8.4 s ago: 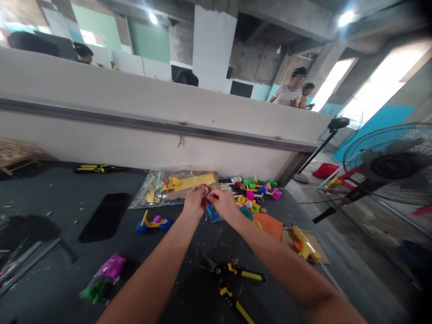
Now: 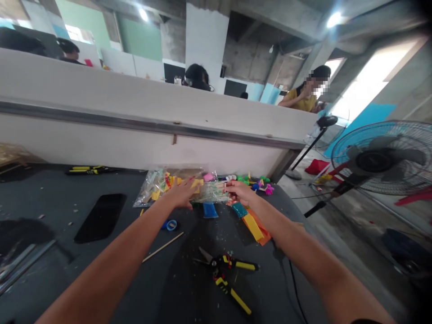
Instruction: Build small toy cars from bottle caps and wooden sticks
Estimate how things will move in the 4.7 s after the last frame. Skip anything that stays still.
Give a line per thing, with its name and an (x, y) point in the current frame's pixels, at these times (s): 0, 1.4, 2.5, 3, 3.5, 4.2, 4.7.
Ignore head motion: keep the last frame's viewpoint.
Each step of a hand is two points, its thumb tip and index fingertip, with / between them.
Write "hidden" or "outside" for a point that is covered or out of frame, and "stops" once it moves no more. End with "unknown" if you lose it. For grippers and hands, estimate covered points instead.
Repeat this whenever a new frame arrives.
short wooden stick: hidden (200, 256) (188, 261) (186, 258) (180, 250) (202, 262) (205, 264)
short wooden stick: hidden (170, 237) hidden hidden (191, 251) (204, 263) (206, 266)
left hand: (191, 206)/(202, 185) (200, 261)/(199, 262) (183, 271)/(187, 271) (182, 266)/(185, 268) (184, 255)/(183, 257) (204, 268)/(200, 269) (205, 270)/(202, 272)

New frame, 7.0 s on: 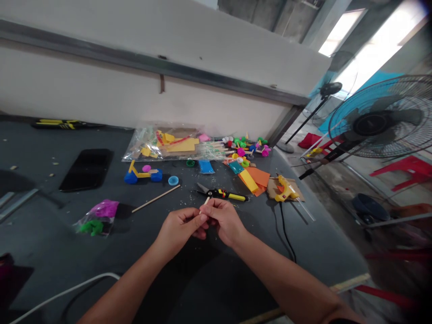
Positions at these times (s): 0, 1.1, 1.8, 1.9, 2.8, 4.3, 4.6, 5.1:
black and yellow shears: (218, 193) (215, 197) (210, 209) (209, 211) (226, 199) (218, 197) (223, 194) (229, 196)
short wooden stick: (205, 203) (182, 193) (176, 190) (178, 191) (169, 189) (203, 201) (199, 196) (202, 199)
short wooden stick: (207, 202) (184, 197) (177, 195) (179, 196) (174, 188) (189, 185) stops
left hand: (207, 215)/(207, 223) (184, 201)/(183, 218) (174, 198)/(171, 216) (176, 199)/(173, 216) (170, 192)/(168, 202) (201, 204)/(204, 211) (194, 199)/(199, 203) (191, 197)/(192, 195)
right hand: (202, 208)/(206, 212) (211, 213)/(217, 187) (211, 224)/(201, 209) (207, 224)/(199, 211) (218, 195)/(218, 194) (220, 198)/(205, 193) (228, 191)/(214, 188) (223, 195)/(219, 190)

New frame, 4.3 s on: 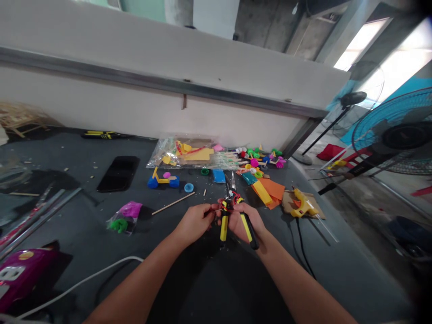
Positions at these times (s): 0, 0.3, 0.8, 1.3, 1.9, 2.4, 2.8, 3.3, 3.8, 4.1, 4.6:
black and yellow shears: (232, 206) (237, 203) (243, 206) (238, 206) (222, 213) stops
short wooden stick: (217, 209) (213, 203) (216, 206) (210, 198) (205, 197) stops
left hand: (215, 212)/(217, 219) (209, 206)/(213, 210) (205, 204)/(206, 202) (207, 201)/(210, 201) (207, 197)/(206, 198) (207, 198)/(206, 202) stops
right hand: (234, 207)/(220, 201) (242, 201)/(228, 196) (237, 204)/(233, 199) (233, 212)/(229, 205) (222, 227)/(223, 210) (223, 229)/(223, 213) (224, 228)/(223, 211) (223, 229)/(223, 211) (221, 229)/(222, 215) stops

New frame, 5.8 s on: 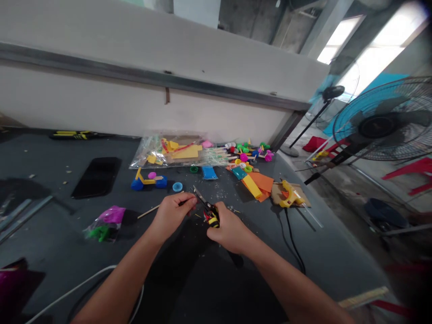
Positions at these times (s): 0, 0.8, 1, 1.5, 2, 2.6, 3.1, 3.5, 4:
black and yellow shears: (211, 212) (210, 213) (210, 213) (209, 214) (219, 209) (218, 199) (230, 232) stops
left hand: (197, 199)/(197, 206) (198, 199)/(199, 203) (198, 199)/(198, 202) (194, 198)/(197, 200) (199, 197)/(199, 195) (203, 200)/(202, 209) (164, 190)/(164, 198) (167, 197)/(164, 200) (168, 203)/(168, 203)
right hand: (210, 230)/(213, 216) (210, 230)/(213, 218) (210, 230)/(213, 217) (209, 231)/(212, 219) (214, 219)/(215, 208) (215, 204)/(217, 190) (183, 183)/(183, 184) (194, 183)/(190, 181) (177, 187)/(178, 186)

